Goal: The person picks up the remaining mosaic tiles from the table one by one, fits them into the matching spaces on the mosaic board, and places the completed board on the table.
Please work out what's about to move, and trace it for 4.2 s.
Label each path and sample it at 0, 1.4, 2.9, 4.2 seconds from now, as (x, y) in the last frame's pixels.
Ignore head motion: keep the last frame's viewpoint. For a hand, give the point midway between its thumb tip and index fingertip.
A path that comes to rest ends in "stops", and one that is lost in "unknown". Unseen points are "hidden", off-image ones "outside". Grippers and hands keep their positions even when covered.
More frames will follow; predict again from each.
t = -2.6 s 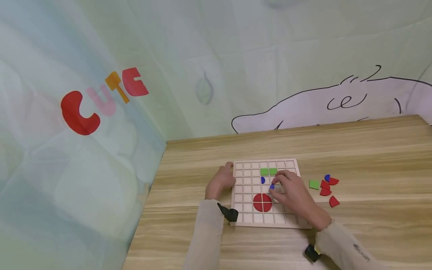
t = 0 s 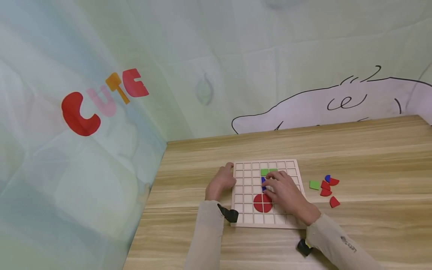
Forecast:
right hand: (254, 188) (260, 187) (314, 202) (319, 200)

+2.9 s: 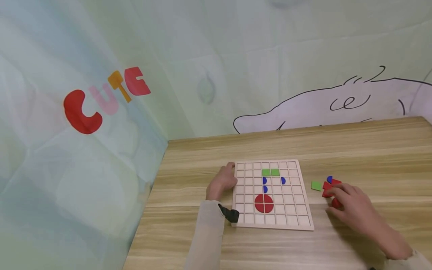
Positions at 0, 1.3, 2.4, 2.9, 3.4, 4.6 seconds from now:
red quarter-circle tile: (335, 203) (333, 201) (309, 189) (295, 189) (283, 195) (279, 199)
right hand: (316, 203) (321, 201) (298, 189) (285, 189) (273, 195) (269, 197)

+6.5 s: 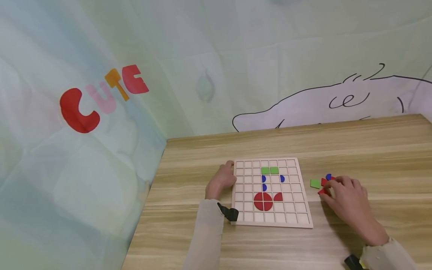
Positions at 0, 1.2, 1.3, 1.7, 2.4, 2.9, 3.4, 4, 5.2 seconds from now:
red quarter-circle tile: (323, 192) (286, 202) (283, 203) (278, 205) stops
red quarter-circle tile: (324, 182) (324, 182) (324, 182) (324, 182) (324, 182) (324, 182) (324, 182) (325, 183) (311, 182)
right hand: (312, 193) (277, 203) (274, 204) (271, 204) (272, 204) (284, 197) (315, 183) (315, 183) (301, 183)

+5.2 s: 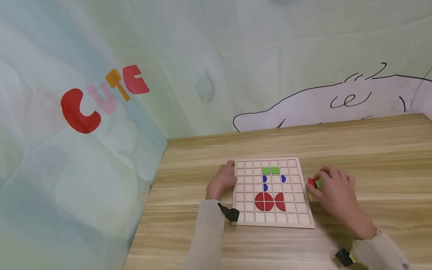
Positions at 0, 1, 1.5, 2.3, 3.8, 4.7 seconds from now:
red quarter-circle tile: (312, 182) (289, 195) stops
red quarter-circle tile: (337, 180) (337, 180) (337, 180) (337, 180) (337, 180) (320, 180)
right hand: (302, 184) (280, 197) (280, 197) (292, 186) (326, 181) (311, 181)

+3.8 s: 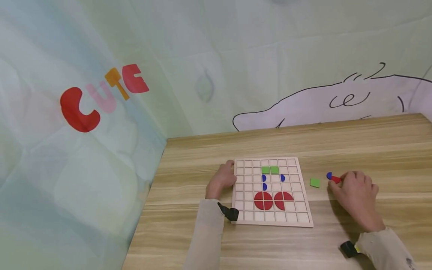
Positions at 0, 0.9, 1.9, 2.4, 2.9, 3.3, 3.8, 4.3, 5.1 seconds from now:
red quarter-circle tile: (336, 179) (319, 180) (291, 202) stops
blue semicircle tile: (329, 175) (329, 175) (329, 175) (329, 175) (329, 175) (329, 175) (329, 175) (329, 173) (312, 174)
right hand: (325, 181) (310, 180) (282, 204) (281, 205) (282, 205) (293, 192) (319, 178) (322, 178) (305, 173)

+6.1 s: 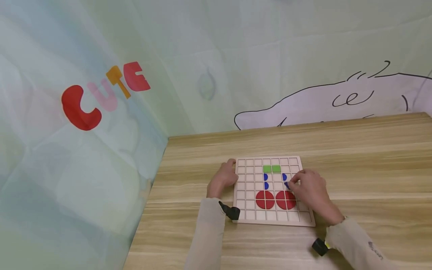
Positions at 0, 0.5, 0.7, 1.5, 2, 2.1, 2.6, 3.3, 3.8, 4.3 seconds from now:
green square tile: (317, 182) (317, 182) (317, 182) (317, 182) (317, 182) (317, 182) (317, 181) (317, 180) (309, 175) (294, 168)
right hand: (281, 183) (281, 184) (280, 184) (286, 178) (303, 172) (304, 173) (309, 182) (309, 182) (303, 177) (289, 170)

